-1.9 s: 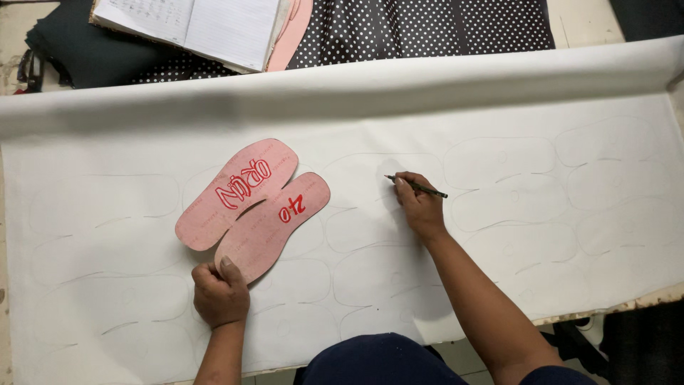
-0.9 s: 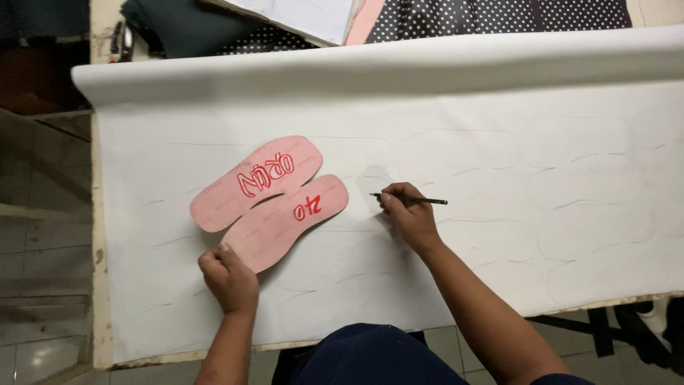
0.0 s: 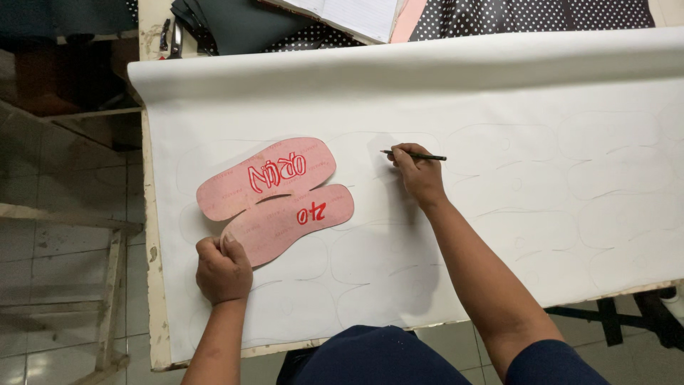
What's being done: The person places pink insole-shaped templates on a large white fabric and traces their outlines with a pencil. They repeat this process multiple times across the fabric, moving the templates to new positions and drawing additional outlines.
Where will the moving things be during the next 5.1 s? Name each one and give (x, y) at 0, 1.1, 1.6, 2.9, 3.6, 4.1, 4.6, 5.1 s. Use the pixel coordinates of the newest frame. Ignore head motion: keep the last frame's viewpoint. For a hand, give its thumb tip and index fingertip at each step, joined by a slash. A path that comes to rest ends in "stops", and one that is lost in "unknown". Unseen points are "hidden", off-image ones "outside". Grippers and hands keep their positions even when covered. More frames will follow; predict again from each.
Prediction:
pink double insole template: (276, 199) (171, 192) (152, 194) (310, 193) (432, 272) stops
dark pencil: (415, 155) (313, 214) (304, 196) (533, 234) (504, 287) (495, 288) (478, 303) (471, 308)
large white fabric roll: (417, 182) (417, 182) (417, 182) (417, 182) (417, 182) (417, 182) (448, 169) (449, 178)
left hand: (229, 236)/(217, 244) (168, 241)/(173, 249) (173, 242)/(178, 250) (270, 235)/(247, 228) (374, 322)/(372, 284) (374, 318)/(370, 284) (373, 317)/(372, 292) (377, 323)/(382, 295)
right hand: (397, 150)/(393, 149) (297, 217)/(293, 211) (285, 197)/(282, 195) (518, 238)/(530, 233) (505, 303)/(500, 274) (492, 300)/(496, 278) (481, 301)/(482, 288) (484, 291)/(479, 279)

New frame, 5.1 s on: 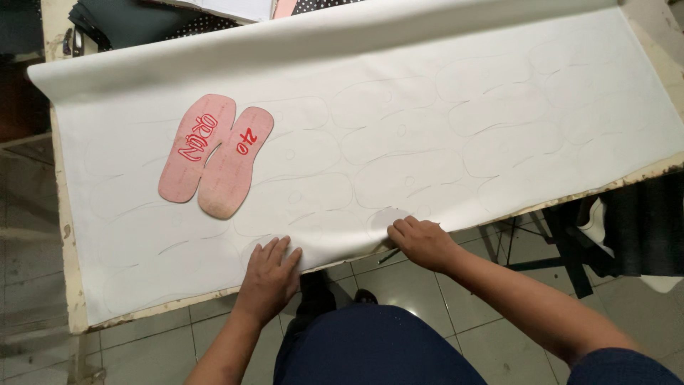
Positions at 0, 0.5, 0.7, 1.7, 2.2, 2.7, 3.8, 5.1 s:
dark pencil: (390, 255) (405, 235) (406, 246) (411, 272) (374, 185) (409, 197) (372, 95) (404, 122)
large white fabric roll: (353, 139) (356, 137) (356, 135) (358, 136) (349, 130) (349, 130) (322, 143) (343, 172)
thin yellow stick: hidden hidden hidden (170, 20) (170, 20) (170, 20) (194, 60) (318, 19)
left hand: (296, 275)/(297, 249) (268, 260)/(278, 242) (266, 267)/(277, 249) (294, 297)/(276, 271) (251, 247)/(221, 228) (261, 242)/(253, 243) (220, 106)/(207, 99) (278, 135)/(270, 105)
right hand: (400, 237)/(394, 228) (418, 227)/(416, 228) (419, 238)/(417, 239) (412, 280)/(411, 265) (371, 196)/(368, 170) (405, 205)/(404, 192) (374, 117)/(368, 87) (409, 139)/(405, 108)

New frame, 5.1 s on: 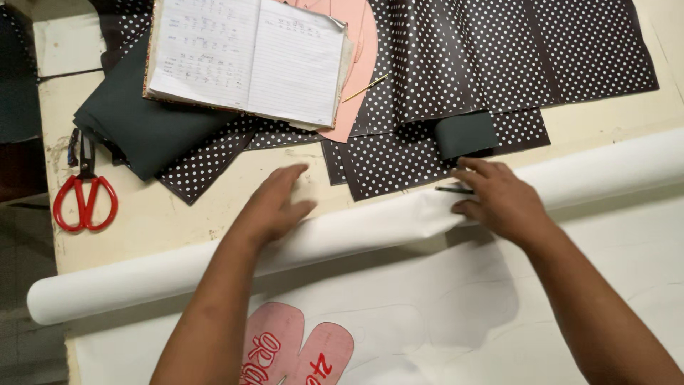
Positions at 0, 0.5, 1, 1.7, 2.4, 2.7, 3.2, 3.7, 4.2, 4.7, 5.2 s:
pink double insole template: (294, 350) (294, 350) (294, 350) (294, 350) (294, 350) (294, 350) (294, 350) (294, 350) (294, 350) (294, 350) (240, 330)
dark pencil: (454, 190) (494, 171) (474, 169) (430, 251) (394, 300) (398, 289) (396, 328) outside (376, 380) (360, 244) (394, 199)
large white fabric roll: (395, 283) (390, 277) (387, 236) (377, 227) (377, 227) (391, 236) (384, 287) (392, 262) (393, 243) (358, 211) (358, 211)
left hand: (312, 206)/(303, 167) (208, 253)/(215, 238) (226, 218)/(197, 189) (255, 311)/(222, 285) (189, 372)/outside (212, 366)/(196, 340) outside/(198, 380) outside outside outside (198, 313)/(191, 296)
right hand: (459, 211)/(456, 174) (506, 172)/(505, 159) (474, 164)/(483, 142) (430, 239)/(430, 225) (389, 310)/(395, 287) (390, 301)/(399, 271) (389, 342)/(395, 303) (393, 373)/(386, 363) outside/(377, 365) (348, 264)/(363, 219) (363, 213)/(373, 211)

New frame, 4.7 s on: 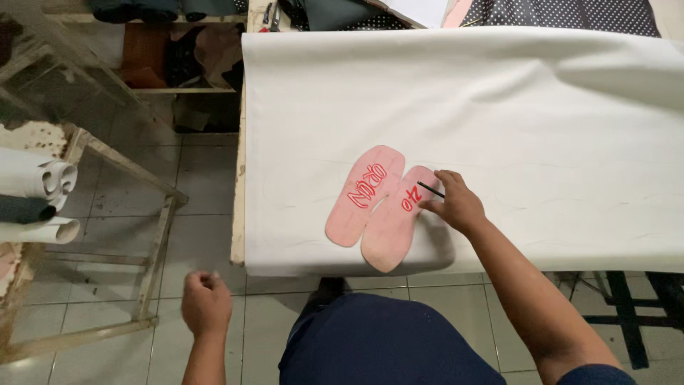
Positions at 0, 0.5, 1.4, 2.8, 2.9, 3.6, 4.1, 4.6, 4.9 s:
pink double insole template: (383, 207) (382, 178) (285, 101) (312, 120) stops
dark pencil: (432, 190) (472, 151) (364, 167) (390, 157) (389, 158) stops
left hand: (215, 275)/(208, 277) (294, 215)/(291, 201) (330, 168)/(335, 175) (275, 186)/(267, 165) (274, 184)/(266, 164) (272, 184)/(265, 172) stops
right hand: (418, 205)/(437, 171) (445, 158)/(449, 163) (350, 174)/(353, 164) (373, 170)/(388, 166) stops

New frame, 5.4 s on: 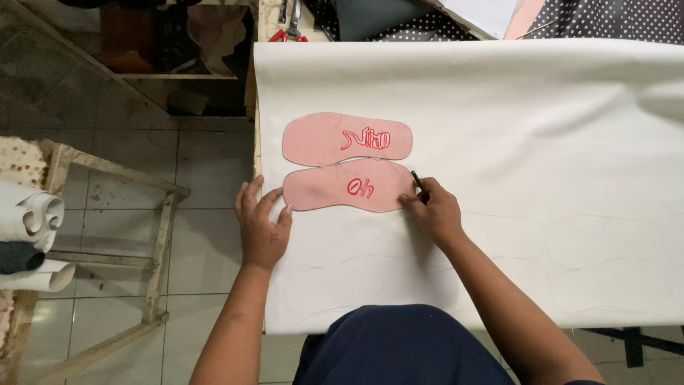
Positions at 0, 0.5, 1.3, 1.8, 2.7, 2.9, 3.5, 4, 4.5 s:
dark pencil: (420, 185) (418, 186) (422, 182) (419, 185) (360, 182) (355, 191) (281, 183) (319, 157) (312, 101)
left hand: (290, 209)/(283, 193) (289, 210)/(281, 193) (290, 209)/(283, 192) (291, 208)/(283, 192) (412, 241)/(391, 198) (412, 239)/(398, 199) (404, 223)/(386, 183) (406, 247)/(393, 210) (400, 243)/(390, 209)
right hand: (402, 196)/(415, 191) (401, 195)/(415, 192) (403, 195)/(414, 185) (401, 196)/(415, 193) (351, 194)/(354, 194) (351, 203)/(355, 199) (271, 192)/(282, 188) (308, 162)/(318, 160) (288, 105)/(297, 104)

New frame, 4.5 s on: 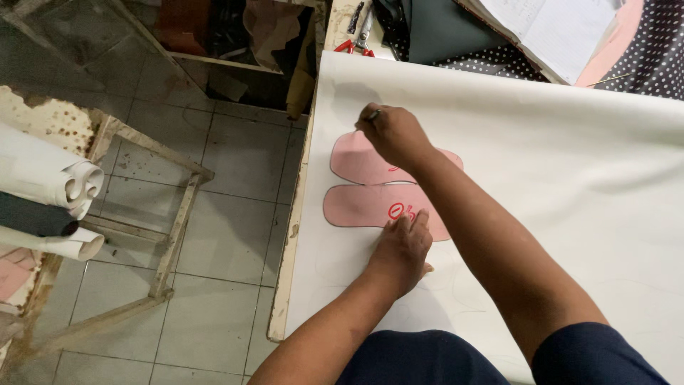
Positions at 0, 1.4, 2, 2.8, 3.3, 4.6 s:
pink double insole template: (391, 187) (391, 183) (392, 181) (390, 184) (391, 185) (562, 210)
dark pencil: (371, 117) (469, 242) (414, 240) (420, 179) (435, 181) (628, 264)
left hand: (428, 269)/(423, 233) (422, 190)/(420, 211) (413, 177)/(419, 211) (403, 231)/(414, 217) (407, 229)/(413, 218) (394, 201)/(389, 179)
right hand: (346, 117)/(355, 116) (460, 242)/(463, 237) (403, 242)/(406, 235) (411, 176)/(408, 178) (424, 177)/(427, 176) (594, 249)/(605, 264)

